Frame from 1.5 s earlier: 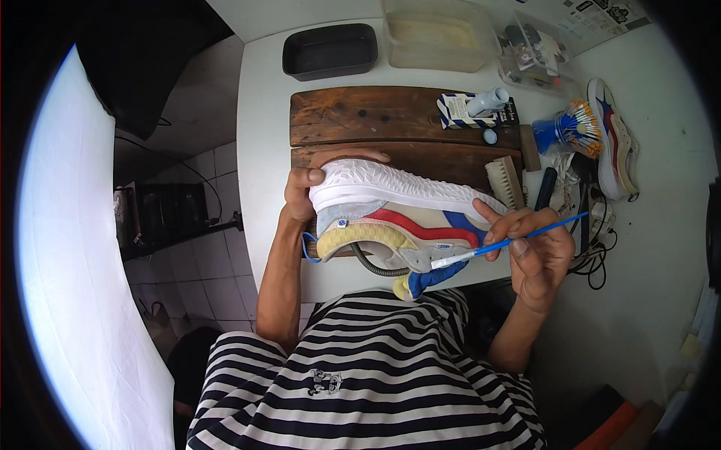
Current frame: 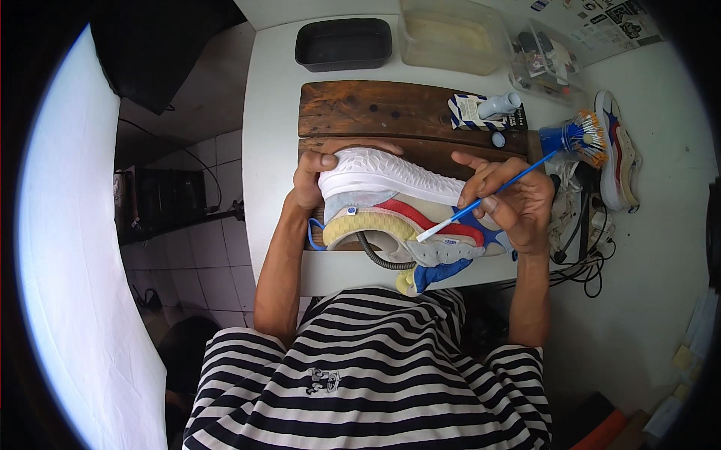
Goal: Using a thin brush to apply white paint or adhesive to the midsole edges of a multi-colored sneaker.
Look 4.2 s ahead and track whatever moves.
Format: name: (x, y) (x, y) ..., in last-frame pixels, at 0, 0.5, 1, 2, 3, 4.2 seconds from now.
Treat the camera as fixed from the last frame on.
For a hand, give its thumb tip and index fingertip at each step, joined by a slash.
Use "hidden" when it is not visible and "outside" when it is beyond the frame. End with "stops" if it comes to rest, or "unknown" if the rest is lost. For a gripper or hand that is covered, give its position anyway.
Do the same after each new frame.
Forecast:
multi-colored sneaker: (406, 214) hidden hidden (577, 218) (582, 185) (585, 188)
thin blue paintbrush: (487, 197) (478, 201) (476, 202) (646, 273) (656, 260) (651, 267)
right hand: (487, 199)/(482, 190) (472, 207)/(473, 200) (471, 210)/(470, 202) (645, 269)/(651, 267) (660, 259)/(664, 256) (652, 265)/(661, 265)

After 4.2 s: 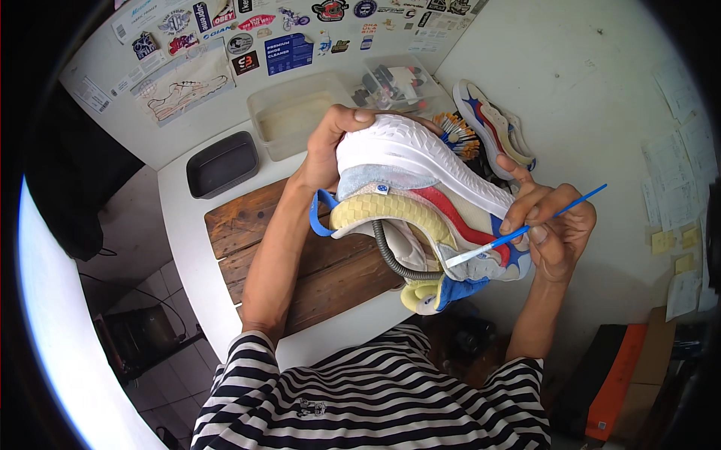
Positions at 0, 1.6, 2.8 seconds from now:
multi-colored sneaker: (426, 205) (381, 233) (378, 140)
thin blue paintbrush: (526, 228) (589, 220) (552, 236)
left hand: (354, 109)/(423, 124) (274, 298)/(312, 216) (344, 212)/(300, 142)
right hand: (528, 225)/(534, 220) (594, 233)/(590, 226) (563, 246)/(557, 237)

